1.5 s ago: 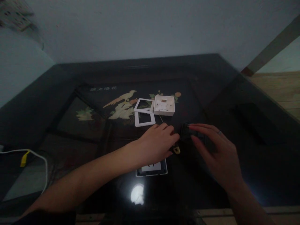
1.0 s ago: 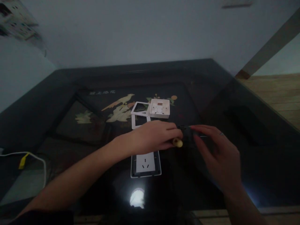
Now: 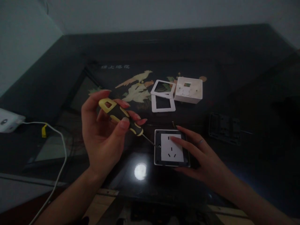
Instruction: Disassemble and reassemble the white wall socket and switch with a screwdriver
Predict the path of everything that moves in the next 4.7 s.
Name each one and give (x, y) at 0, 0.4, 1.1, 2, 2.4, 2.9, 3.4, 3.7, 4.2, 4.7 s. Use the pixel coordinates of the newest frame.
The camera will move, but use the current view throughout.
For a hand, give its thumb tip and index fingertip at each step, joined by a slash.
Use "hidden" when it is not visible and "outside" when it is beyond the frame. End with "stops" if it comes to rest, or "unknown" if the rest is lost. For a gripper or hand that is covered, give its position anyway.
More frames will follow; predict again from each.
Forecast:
yellow and black screwdriver: (127, 122) (129, 120) (130, 121) (171, 131) (168, 140) (168, 143) (164, 128) (165, 134) (166, 144) (163, 141)
left hand: (132, 121)/(110, 97) (135, 120)/(113, 96) (136, 123)/(114, 100) (168, 150)/(203, 134) (168, 146)/(206, 138) (170, 153)/(205, 143) (170, 149)/(195, 117) (173, 151)/(197, 137) (170, 149)/(187, 143) (168, 154)/(197, 136)

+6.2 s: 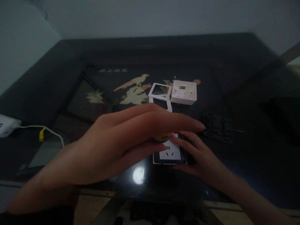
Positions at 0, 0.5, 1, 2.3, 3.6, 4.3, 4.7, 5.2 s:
yellow and black screwdriver: (162, 137) (165, 141) hidden (167, 139) (163, 133) (162, 143) (155, 130) (159, 141)
left hand: (165, 143)/(193, 125) (164, 143)/(196, 132) (171, 153)/(196, 155) (170, 146)/(196, 136) (168, 149)/(186, 122) (163, 149)/(186, 140) (165, 142)/(174, 130) (170, 154)/(185, 138)
right hand: (175, 162)/(169, 138) (175, 161)/(169, 138) (175, 161)/(168, 138) (175, 161)/(168, 138) (165, 171)/(160, 136) (160, 165)/(156, 133) (175, 170)/(170, 128) (173, 166)/(169, 130)

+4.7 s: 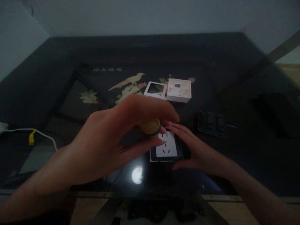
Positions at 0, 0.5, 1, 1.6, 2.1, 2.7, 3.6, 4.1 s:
yellow and black screwdriver: (150, 127) (154, 138) (155, 132) (155, 131) (153, 129) (155, 126) (146, 123) (149, 117)
left hand: (161, 138)/(169, 127) (166, 150)/(180, 133) (157, 138)/(183, 122) (173, 149)/(176, 121) (168, 136)/(172, 122) (166, 133)/(183, 120) (166, 131)/(164, 117) unknown
right hand: (173, 167)/(166, 126) (171, 163)/(165, 127) stops

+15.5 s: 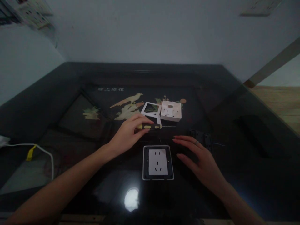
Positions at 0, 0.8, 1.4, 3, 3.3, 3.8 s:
yellow and black screwdriver: (154, 126) (156, 132) (150, 134) stops
left hand: (148, 129)/(153, 125) (151, 136)/(155, 132) (136, 115)/(139, 114) (143, 122)/(145, 114) (144, 123)/(147, 117) (139, 110)/(142, 109)
right hand: (177, 153)/(172, 142) (179, 150)/(172, 143) (160, 130)/(153, 118) unknown

